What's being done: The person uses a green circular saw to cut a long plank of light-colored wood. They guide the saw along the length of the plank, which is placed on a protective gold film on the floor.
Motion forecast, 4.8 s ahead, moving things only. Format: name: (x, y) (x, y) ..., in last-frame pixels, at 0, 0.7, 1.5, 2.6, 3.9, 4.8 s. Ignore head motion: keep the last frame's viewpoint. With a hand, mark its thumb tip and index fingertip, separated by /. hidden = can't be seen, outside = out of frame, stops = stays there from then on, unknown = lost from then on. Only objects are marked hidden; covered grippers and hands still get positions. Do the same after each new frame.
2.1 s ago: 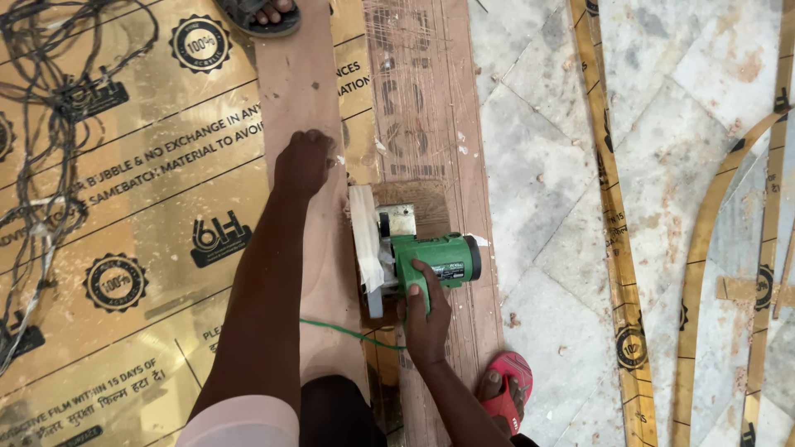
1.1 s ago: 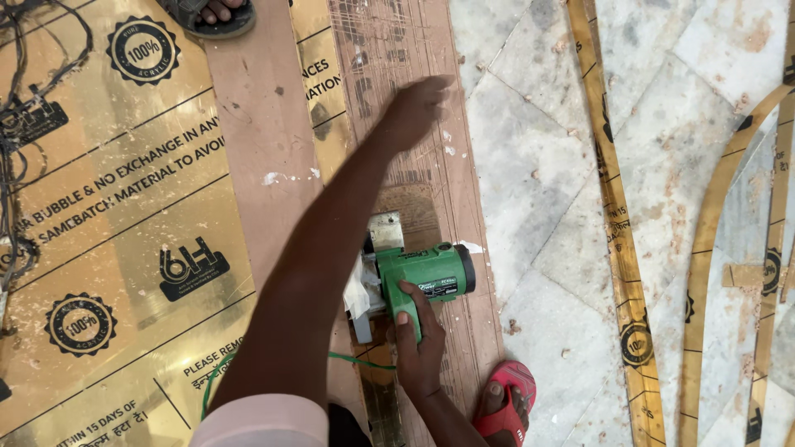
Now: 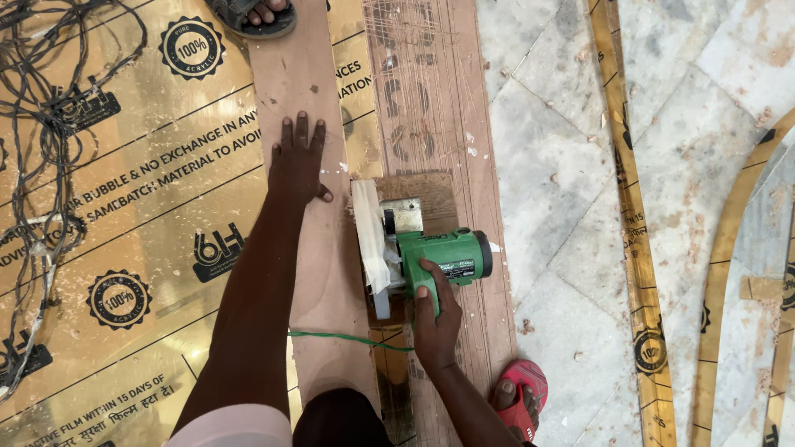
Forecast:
green circular saw: (417, 252) (415, 244) (414, 237) (410, 238) (409, 229) (408, 223)
left hand: (330, 199)/(319, 119) (328, 200)/(319, 126) (327, 202)/(320, 127) (322, 214)/(316, 125) stops
right hand: (424, 287)/(425, 261) (422, 275)/(420, 252) (419, 266)/(419, 244) (416, 268)/(416, 244) (415, 258)/(416, 234) (414, 251)/(414, 227)

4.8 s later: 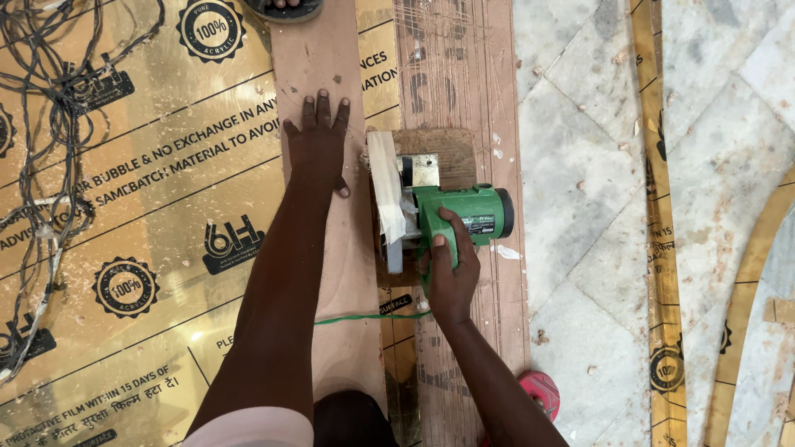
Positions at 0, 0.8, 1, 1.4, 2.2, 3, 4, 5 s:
green circular saw: (434, 206) (433, 198) (433, 194) (432, 190) (430, 185) (432, 177) (427, 164) (425, 147)
left hand: (341, 196)/(344, 99) (341, 197)/(344, 102) (340, 199)/(344, 101) (339, 200)/(341, 103) (335, 203)/(340, 108) (333, 202)/(334, 107) (333, 177)/(333, 89) (332, 175)/(330, 75)
right hand: (439, 235)/(439, 211) (439, 225)/(440, 201) (439, 221)/(441, 198) (439, 217)/(439, 194) (437, 208)/(437, 186) (436, 200)/(437, 178) (432, 187)/(431, 166) (431, 171)/(430, 150)

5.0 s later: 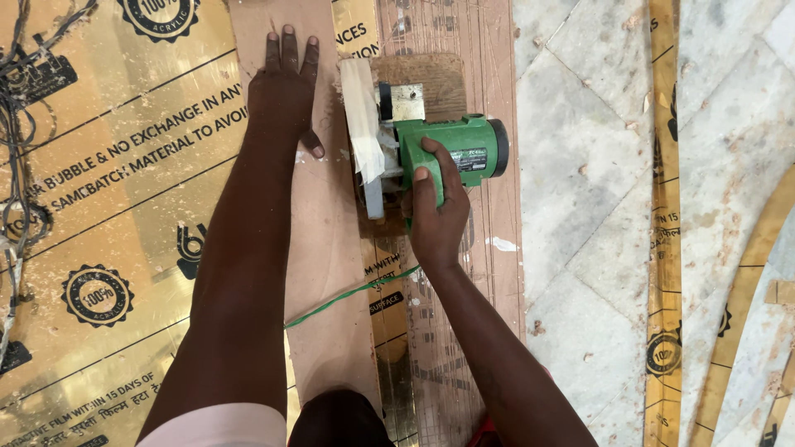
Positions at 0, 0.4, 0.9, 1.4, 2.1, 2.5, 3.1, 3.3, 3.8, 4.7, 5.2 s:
green circular saw: (416, 140) (415, 136) (413, 134) (412, 129) (413, 125) (412, 119) (412, 113) (412, 110) (411, 104) (411, 95) (409, 92)
right hand: (421, 170)/(422, 143) (421, 165)/(424, 137) (420, 160)/(421, 135) (419, 155)/(423, 129) (421, 148)/(422, 122) (421, 141)/(422, 116) (421, 132)/(421, 107) (421, 129)/(423, 104) (421, 122)/(423, 97) (422, 109)/(424, 84) (421, 105)/(421, 80)

